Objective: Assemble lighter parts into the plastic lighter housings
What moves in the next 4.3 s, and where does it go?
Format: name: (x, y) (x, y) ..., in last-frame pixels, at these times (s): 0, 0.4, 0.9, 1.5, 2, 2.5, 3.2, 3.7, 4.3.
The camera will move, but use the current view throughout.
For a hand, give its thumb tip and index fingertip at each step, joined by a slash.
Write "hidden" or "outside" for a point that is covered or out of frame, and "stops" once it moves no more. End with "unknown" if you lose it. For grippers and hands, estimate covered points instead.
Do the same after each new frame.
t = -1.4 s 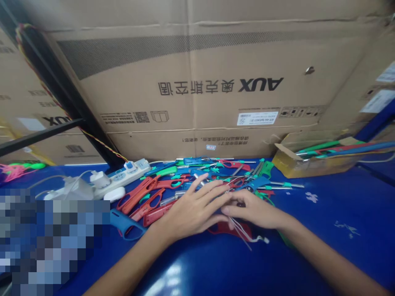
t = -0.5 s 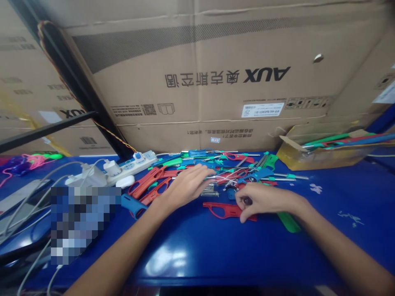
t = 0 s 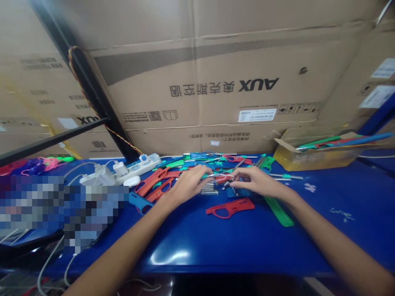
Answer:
metal nozzle tube with white wires: (209, 177) (207, 187) (203, 207) (204, 210) (206, 209) (205, 209) (204, 208) (204, 208) (206, 205)
left hand: (213, 179)/(211, 176) (210, 189)/(210, 187) (211, 209)/(210, 209) (212, 214)/(208, 213) (212, 215)/(209, 211) (211, 214)/(208, 210) (211, 214)/(209, 210) (211, 214)/(207, 209) (215, 206)/(215, 206)
right hand: (230, 185)/(232, 184) (229, 193)/(232, 194) (235, 211)/(229, 212) (234, 215)/(234, 213) (235, 208)/(234, 211) (236, 210)/(232, 215) (234, 208)/(228, 210) (232, 210)/(233, 210) (231, 207)/(234, 210)

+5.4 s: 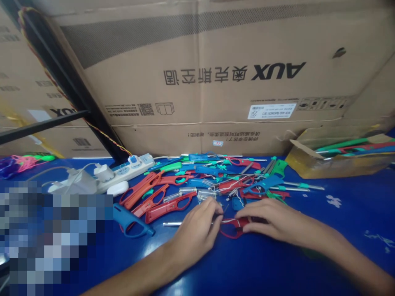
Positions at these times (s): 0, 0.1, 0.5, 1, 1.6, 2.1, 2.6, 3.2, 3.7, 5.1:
red lighter housing half: (238, 225) (237, 225) (240, 229) stops
metal nozzle tube with white wires: (184, 224) (179, 224) (176, 227) (166, 239) (210, 217) (202, 224) (203, 217) (203, 219) (202, 220) (204, 222)
left hand: (221, 217)/(223, 218) (221, 217)/(225, 221) (223, 218)/(226, 216) (222, 216)/(226, 215) (221, 217)/(223, 210) (215, 210)/(216, 209) (215, 220)/(214, 222) (212, 222)/(214, 224) (212, 222)/(213, 225) (214, 225)/(211, 224)
right hand: (242, 230)/(235, 227) (243, 230)/(232, 227) (244, 228)/(231, 224) (243, 228)/(228, 222) (242, 228)/(228, 222) (243, 228)/(230, 224) (243, 229)/(230, 223) (242, 229)/(229, 224) stops

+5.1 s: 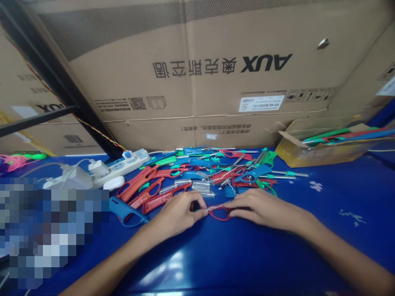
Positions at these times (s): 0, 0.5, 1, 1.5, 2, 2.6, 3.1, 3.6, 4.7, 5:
red lighter housing half: (225, 212) (227, 211) (240, 217) stops
metal nozzle tube with white wires: (199, 210) (199, 206) (208, 207) (208, 210) (205, 211) (207, 211) (207, 212) (207, 211) (203, 212) (203, 212)
left hand: (207, 212)/(205, 212) (208, 210)/(207, 210) (208, 208)/(207, 210) (211, 211)/(210, 214) (211, 213)/(210, 214) (212, 213)/(211, 214) (213, 213)/(212, 214) (212, 213)/(212, 213) (210, 200)/(210, 188) (210, 199)/(209, 188)
right hand: (230, 216)/(219, 212) (231, 218)/(221, 212) (257, 194)/(261, 198) (246, 183)/(242, 184) (239, 181)/(227, 174) (235, 174)/(227, 169) (235, 171)/(227, 166) (235, 171)/(230, 171) (229, 199)/(213, 186) (227, 209)/(210, 195)

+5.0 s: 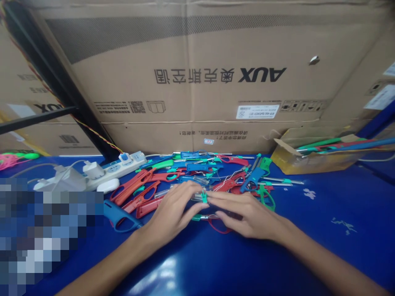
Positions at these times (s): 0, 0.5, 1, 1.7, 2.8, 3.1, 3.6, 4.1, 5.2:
red lighter housing half: (223, 224) (235, 224) (230, 221) (226, 220) (223, 221) stops
metal nozzle tube with white wires: (198, 218) (198, 218) (198, 218) (198, 218) (157, 218) (157, 219) (155, 221) (156, 219) (194, 218)
small green plastic trigger: (204, 197) (208, 204) (212, 222) stops
left hand: (205, 205)/(205, 194) (202, 206)/(210, 204) (211, 219)/(210, 221) (212, 219)/(207, 219) (213, 216)/(208, 218) (212, 215)/(208, 217) (214, 218)/(209, 219) (214, 218)/(209, 219) (199, 215)/(201, 216)
right hand: (222, 216)/(205, 201) (244, 230)/(259, 226) (236, 228)/(247, 225) (230, 220)/(235, 223) (226, 222)/(232, 226) (226, 222)/(232, 226) (226, 223)/(229, 226) (226, 223)/(229, 226) (226, 221)/(223, 222)

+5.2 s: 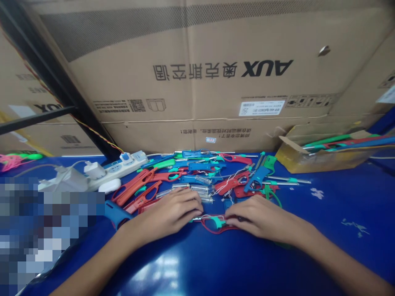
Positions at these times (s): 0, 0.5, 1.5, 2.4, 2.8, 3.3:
red lighter housing half: (225, 224) (227, 225) (233, 226) (225, 223) stops
metal nozzle tube with white wires: (196, 220) (203, 218) (204, 218) (206, 217) stops
left hand: (202, 216)/(204, 217) (204, 219)/(205, 221) (205, 219)/(210, 216) (205, 218)/(211, 221) (205, 220)/(212, 221) (205, 218)/(210, 217)
right hand: (230, 222)/(227, 223) (233, 219)/(231, 225) (228, 208)/(224, 207) (225, 225)/(216, 221) stops

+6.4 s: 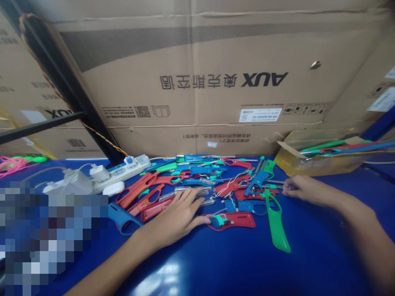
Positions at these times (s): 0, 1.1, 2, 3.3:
right hand: (284, 193)/(286, 196) (286, 197)/(291, 199) (291, 202)/(295, 203) (290, 198)/(299, 200)

